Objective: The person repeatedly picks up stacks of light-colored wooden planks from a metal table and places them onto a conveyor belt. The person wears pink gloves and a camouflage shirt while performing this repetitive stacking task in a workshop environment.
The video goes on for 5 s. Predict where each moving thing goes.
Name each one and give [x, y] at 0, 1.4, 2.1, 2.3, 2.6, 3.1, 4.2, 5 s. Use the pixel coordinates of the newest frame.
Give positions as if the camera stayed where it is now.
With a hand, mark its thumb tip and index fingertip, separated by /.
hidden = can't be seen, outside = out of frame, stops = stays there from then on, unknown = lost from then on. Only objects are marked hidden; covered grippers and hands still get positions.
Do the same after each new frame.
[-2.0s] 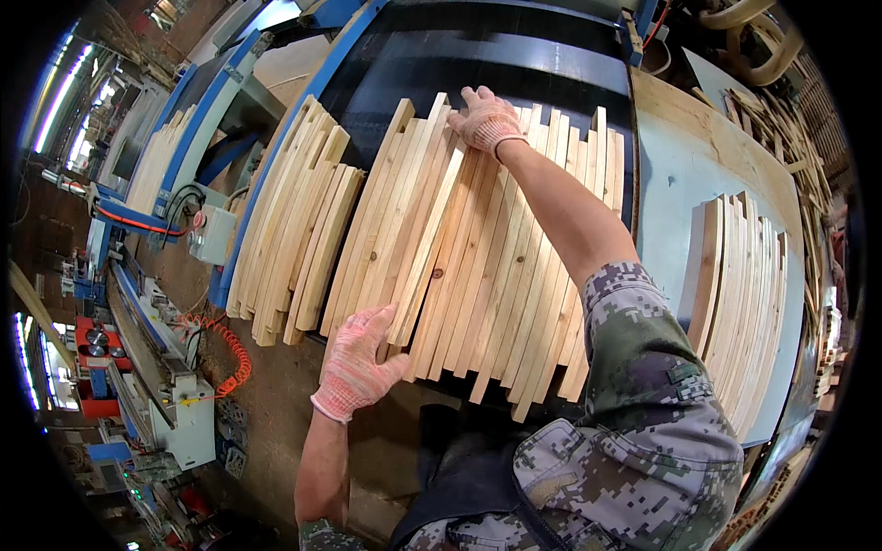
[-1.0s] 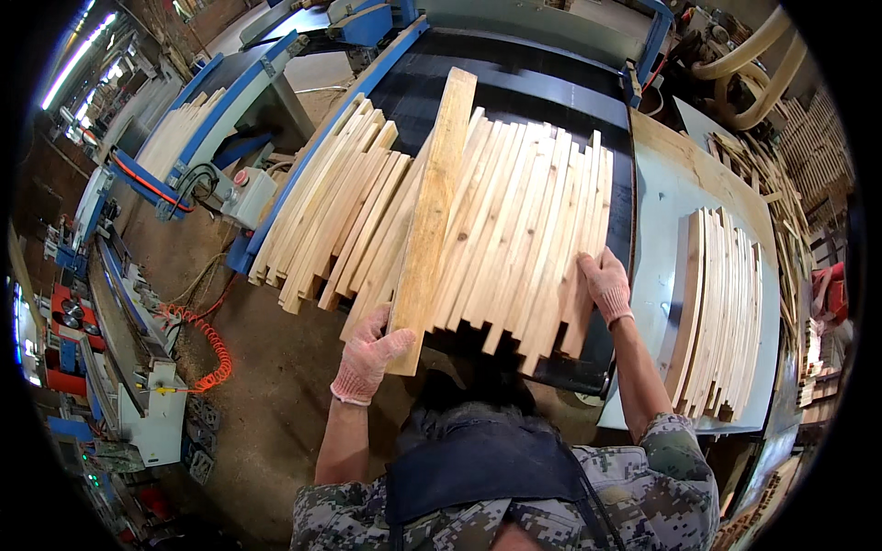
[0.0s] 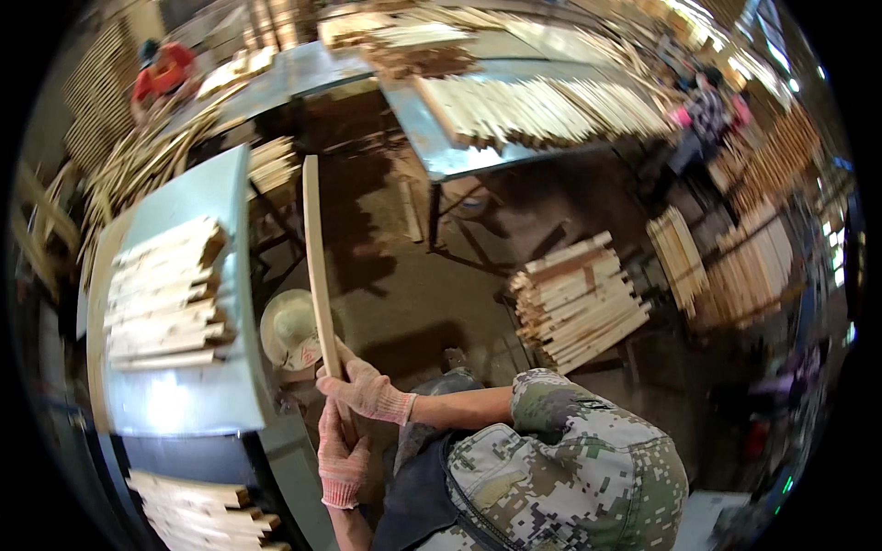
bunch of pale wooden planks: [163, 324] [163, 324] [163, 324] [163, 324] [163, 324] [165, 352] [187, 448] [189, 471]
a few narrow wooden planks: hidden hidden hidden hidden hidden hidden [109, 459] [95, 331]
left hand: [365, 434]/[333, 397] [402, 387]/[390, 392] [345, 377]/[342, 372] [285, 391]/[278, 379] [240, 378]/[228, 381] [212, 382]/[203, 406] [279, 538]/[279, 531] outside/[279, 550]
right hand: [326, 377]/[328, 332] [549, 293]/[541, 296] [368, 276]/[362, 275] [259, 289]/[251, 262] [215, 273]/[212, 250] [193, 316]/[182, 298] [168, 436]/[149, 401] [160, 325]/[148, 303]

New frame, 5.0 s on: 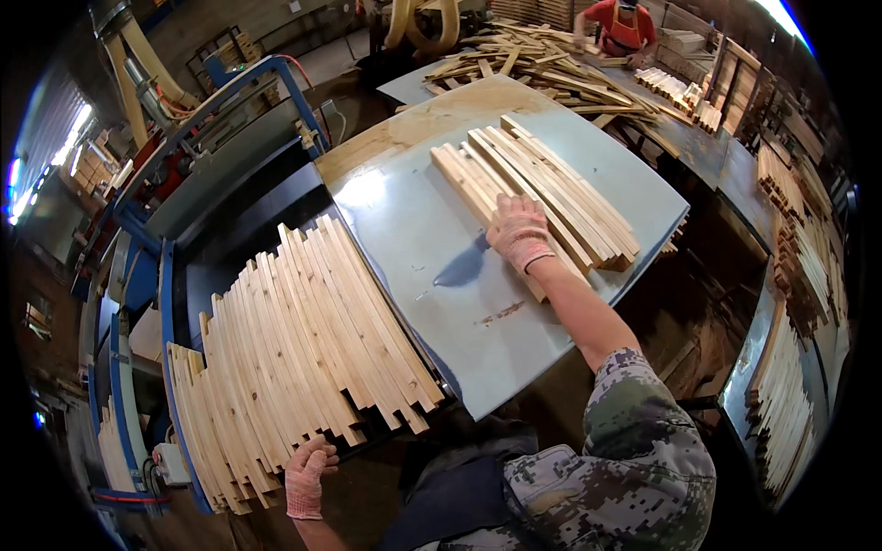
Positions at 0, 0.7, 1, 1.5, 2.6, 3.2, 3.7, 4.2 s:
a few narrow wooden planks: [493, 214] [421, 278] [421, 278] [421, 278] [421, 278] [421, 278] [421, 278] hidden
left hand: [318, 451]/[321, 440] [192, 464]/[170, 468] [184, 457]/[159, 459] [202, 472]/[200, 463] [412, 518]/[418, 522] [359, 482]/[372, 478] [418, 487]/[423, 491] [433, 469]/[433, 472]
right hand: [495, 226]/[506, 197] [449, 265]/[440, 231] [436, 269]/[429, 239] [424, 279]/[425, 247] [425, 301]/[427, 266] [424, 312]/[425, 276] [475, 403]/[474, 367] [584, 467]/[592, 458]

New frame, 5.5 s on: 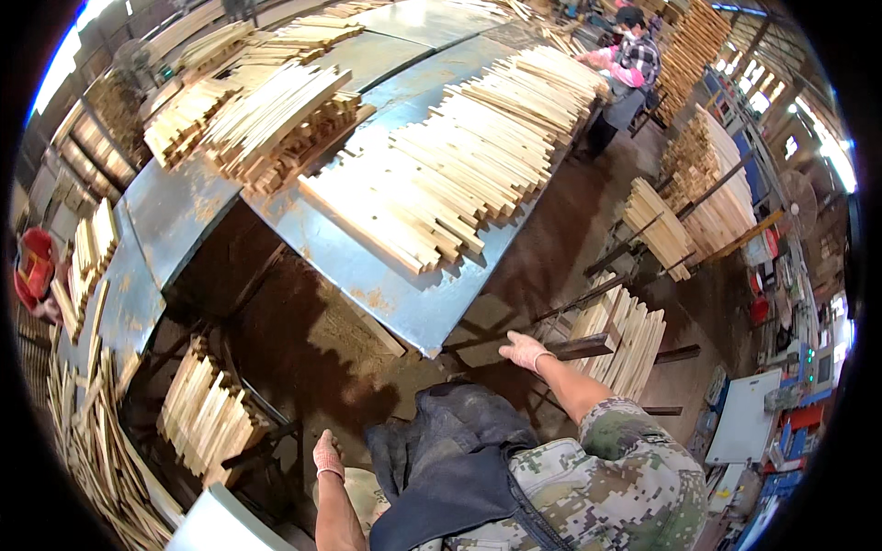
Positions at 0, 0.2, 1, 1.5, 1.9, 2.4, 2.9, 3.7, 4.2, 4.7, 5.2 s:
large bundle of pale wooden planks: [407, 193] [407, 193] [399, 194] [393, 195] [398, 235] [374, 284] [297, 448] outside [200, 548] stops
left hand: [329, 430]/[330, 442] [345, 419]/[345, 430] [321, 269]/[301, 291] [343, 249]/[320, 251] [362, 310]/[344, 317] [372, 345]/[368, 347] [356, 511]/[329, 502] outside outside outside outside
right hand: [500, 351]/[510, 333] [501, 292]/[514, 273] [494, 229]/[495, 221] [452, 188]/[455, 183] [466, 244]/[463, 240] [454, 250]/[446, 251] [369, 307]/[346, 300] [167, 467]/[174, 455] [157, 462]/[162, 458] [152, 477]/[160, 474] [148, 465]/[152, 463]

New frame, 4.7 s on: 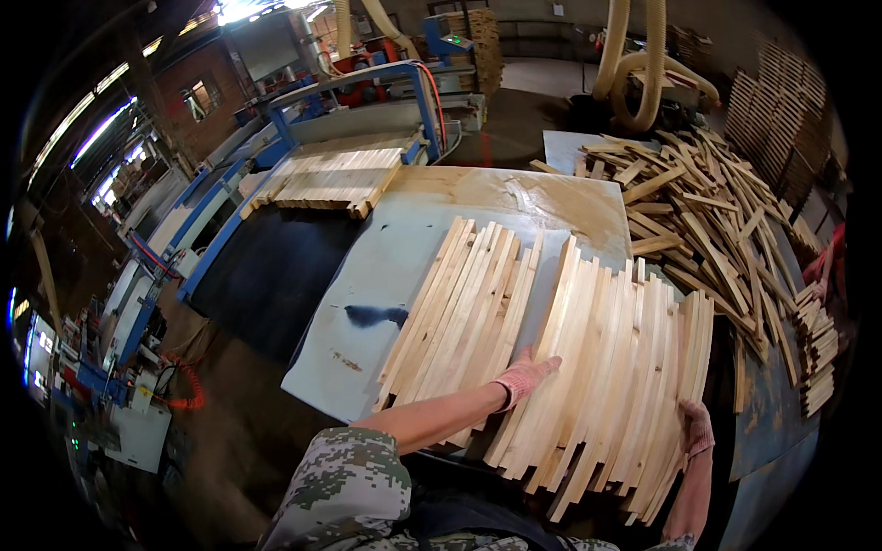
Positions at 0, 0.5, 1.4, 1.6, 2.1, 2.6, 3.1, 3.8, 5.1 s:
small bunch of pale wooden planks: [462, 317] [462, 317] [454, 306] [423, 304] [399, 302] [406, 299] [412, 300] [413, 298] [407, 302]
large bundle of pale wooden planks: [613, 379] [617, 380] [603, 343] [534, 348] [502, 350] [496, 344] [502, 336] [507, 346] [499, 347]
left hand: [562, 360]/[527, 347] [527, 385]/[531, 378] [432, 306]/[406, 287] [401, 304]/[377, 287] [368, 299]/[347, 280] [364, 307]/[344, 286] stops
right hand: [685, 404]/[679, 391] [692, 396]/[689, 398] [684, 367]/[682, 370] [652, 368]/[659, 374] [611, 359]/[602, 362] [597, 345]/[635, 332] [606, 324]/[639, 323] [621, 329]/[646, 334] [617, 330]/[641, 336]

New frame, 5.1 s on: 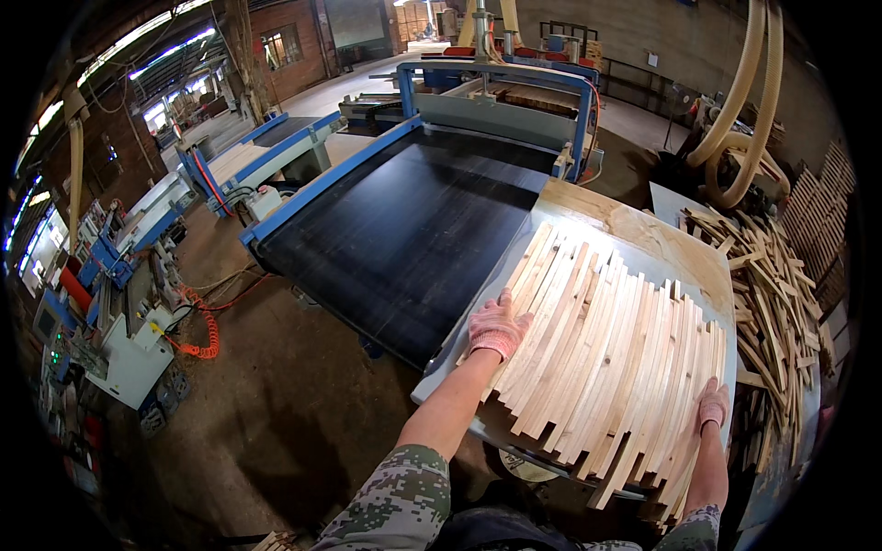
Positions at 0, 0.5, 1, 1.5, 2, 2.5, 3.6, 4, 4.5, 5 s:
large bundle of pale wooden planks: [644, 379] [642, 379] [643, 380] [642, 378] [643, 378] [642, 378] [638, 366] [637, 362] [623, 363] [637, 365]

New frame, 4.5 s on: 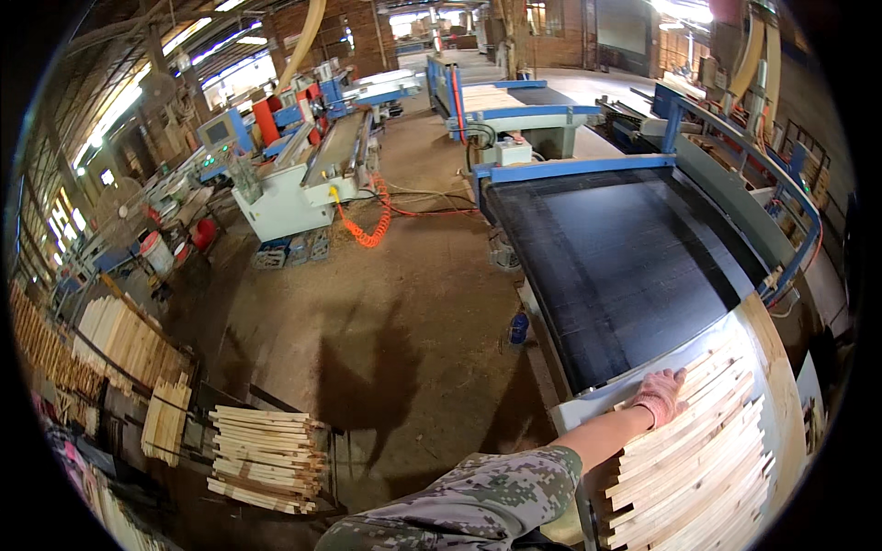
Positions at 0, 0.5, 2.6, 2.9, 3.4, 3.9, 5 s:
small bunch of pale wooden planks: [682, 420] [683, 422] [657, 349] [613, 268] [571, 195] [615, 200] hidden
large bundle of pale wooden planks: [703, 496] [701, 506] [688, 455] [662, 362] [608, 273] [621, 283] hidden
left hand: [685, 404]/[681, 367] [687, 407]/[683, 371] [656, 340]/[653, 309] [608, 263]/[603, 240] [561, 202]/[555, 186] [593, 200]/[595, 190] outside

